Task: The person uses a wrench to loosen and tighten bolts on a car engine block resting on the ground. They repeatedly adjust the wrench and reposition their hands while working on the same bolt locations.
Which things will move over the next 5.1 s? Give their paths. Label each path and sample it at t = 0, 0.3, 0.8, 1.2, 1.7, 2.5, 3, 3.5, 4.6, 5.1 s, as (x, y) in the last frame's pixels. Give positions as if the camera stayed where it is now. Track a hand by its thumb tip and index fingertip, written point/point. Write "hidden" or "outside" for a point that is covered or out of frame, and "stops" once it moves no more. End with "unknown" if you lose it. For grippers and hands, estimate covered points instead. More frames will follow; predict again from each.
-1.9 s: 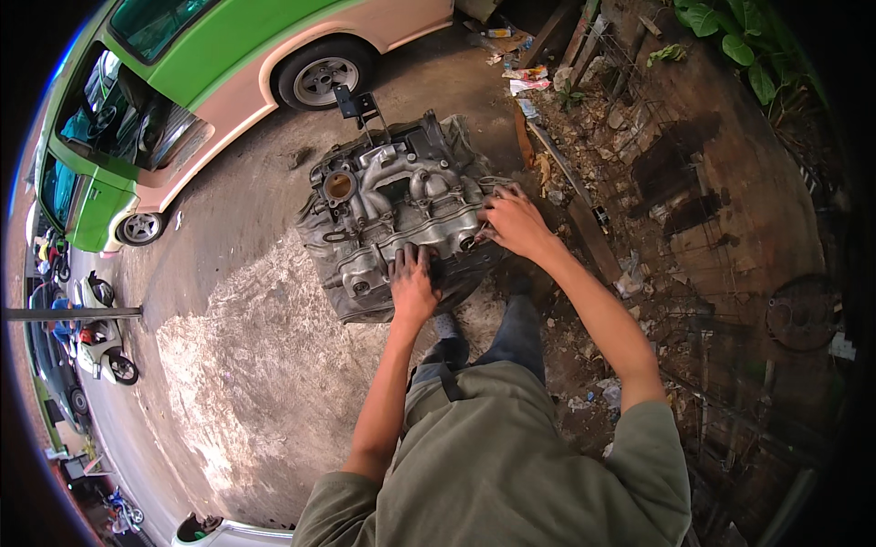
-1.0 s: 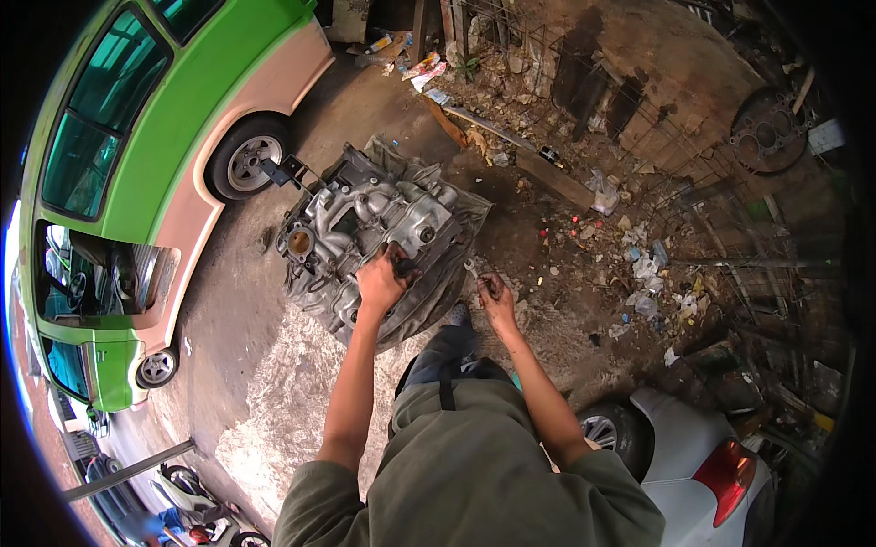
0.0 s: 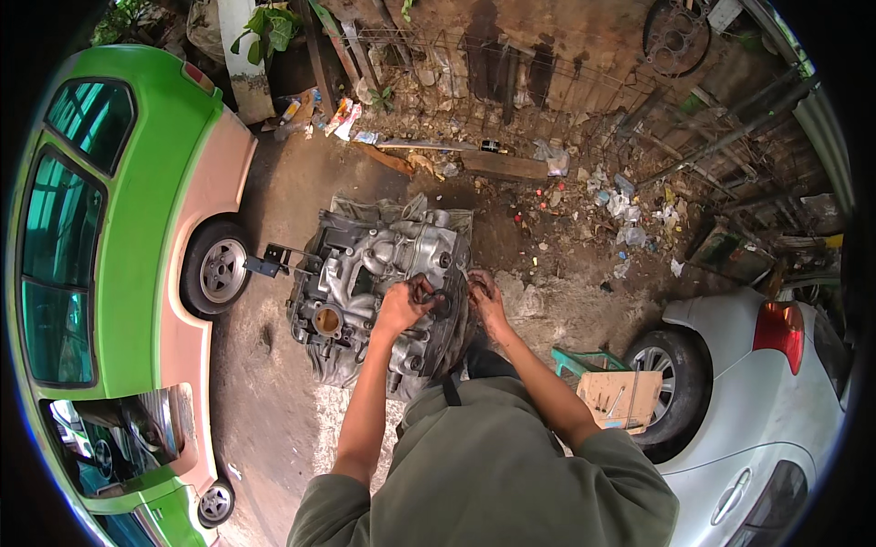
silver open-end wrench: (469, 282) (481, 276) (465, 278) (460, 278) (459, 274) (462, 267) (464, 274) (472, 290) (465, 263) (465, 266)
right hand: (470, 282)/(468, 276) (473, 269)/(471, 266) (466, 276)/(463, 276) (462, 276)/(460, 278) (461, 273)/(458, 277) (464, 267)/(465, 270) (460, 275)/(463, 275) (472, 286)/(471, 287) (456, 262)/(463, 263) (457, 265)/(464, 268)

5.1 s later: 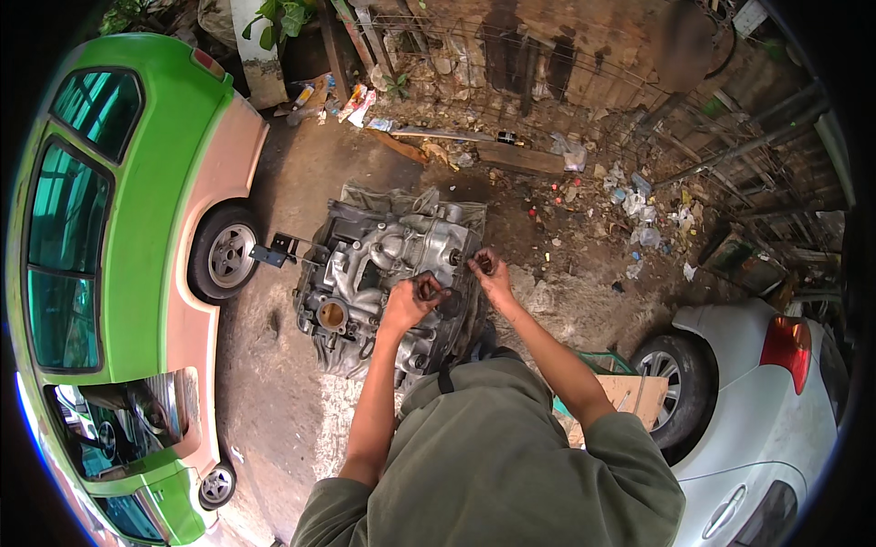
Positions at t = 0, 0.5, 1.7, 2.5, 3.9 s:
silver open-end wrench: (476, 263) (479, 273) (478, 262) (487, 283) (466, 280)
right hand: (468, 261)/(475, 264) (483, 283)/(483, 276) (473, 261)/(475, 262) (489, 277)/(487, 274) (469, 297)/(469, 278)

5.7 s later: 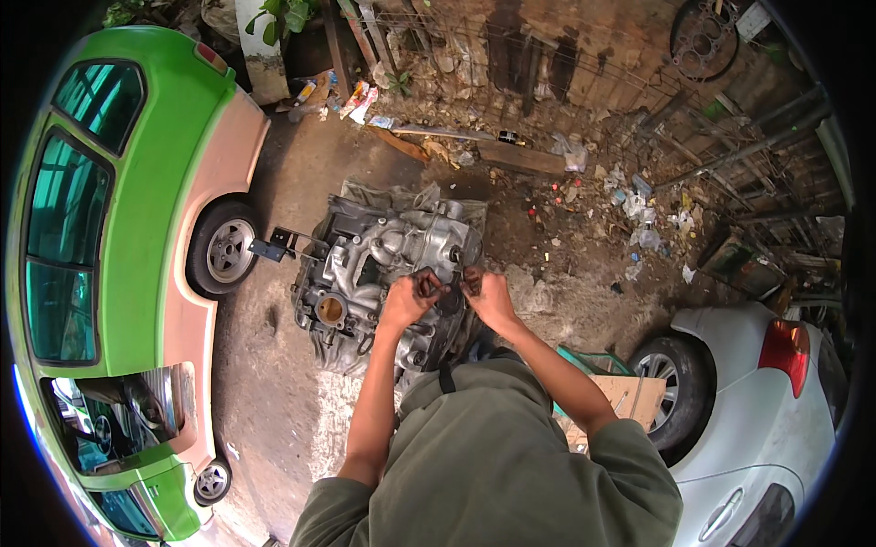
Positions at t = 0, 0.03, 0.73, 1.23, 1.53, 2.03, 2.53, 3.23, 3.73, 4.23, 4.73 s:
silver open-end wrench: (464, 278) (465, 278) (470, 273) (474, 265) (475, 265) (467, 271) (472, 269) (479, 273) (474, 275) (481, 270) (481, 269)
right hand: (467, 286)/(468, 274) (465, 287)/(468, 277) (469, 285)/(472, 268) (479, 272)/(475, 250) (477, 271)/(474, 248) (461, 280)/(467, 267) (467, 278)/(475, 266) (479, 274)/(475, 260) (482, 280)/(480, 257) (485, 280)/(479, 261) (482, 273)/(477, 263)

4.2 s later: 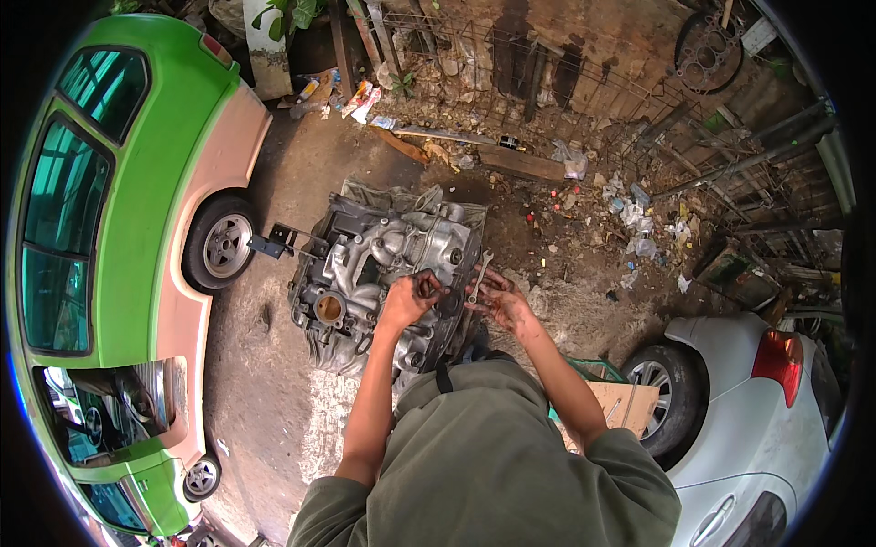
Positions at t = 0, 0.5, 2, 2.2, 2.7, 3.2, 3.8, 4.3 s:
silver open-end wrench: (480, 278) (480, 276) (483, 276) (479, 271) (478, 263) (479, 259) (470, 277) (483, 273)
right hand: (483, 288)/(478, 268) (481, 280)/(477, 271) (477, 279)/(476, 264) (481, 274)/(478, 261) (482, 265)/(478, 255) (478, 261)/(479, 251) (462, 287)/(467, 277) (476, 278)/(479, 269)

